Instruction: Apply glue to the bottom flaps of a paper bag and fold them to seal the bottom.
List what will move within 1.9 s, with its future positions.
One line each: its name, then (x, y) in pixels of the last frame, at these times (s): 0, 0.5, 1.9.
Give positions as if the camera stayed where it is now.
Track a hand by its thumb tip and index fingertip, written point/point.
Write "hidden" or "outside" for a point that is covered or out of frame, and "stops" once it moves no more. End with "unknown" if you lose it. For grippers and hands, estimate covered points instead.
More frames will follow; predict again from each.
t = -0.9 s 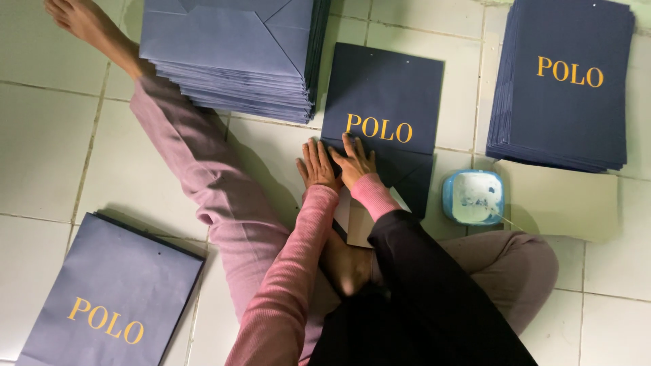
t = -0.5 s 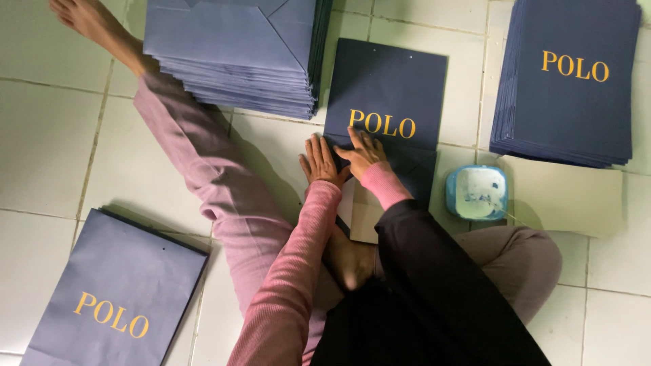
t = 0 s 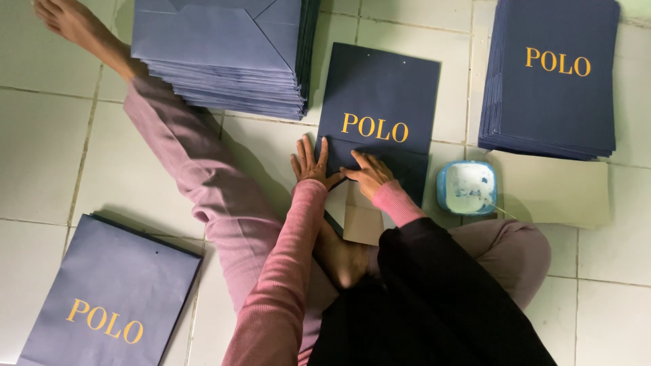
left hand: (343, 177)/(324, 139) (343, 186)/(326, 140) (392, 176)/(386, 144)
right hand: (364, 178)/(343, 174) (364, 186)/(343, 175) (403, 165)/(406, 142)

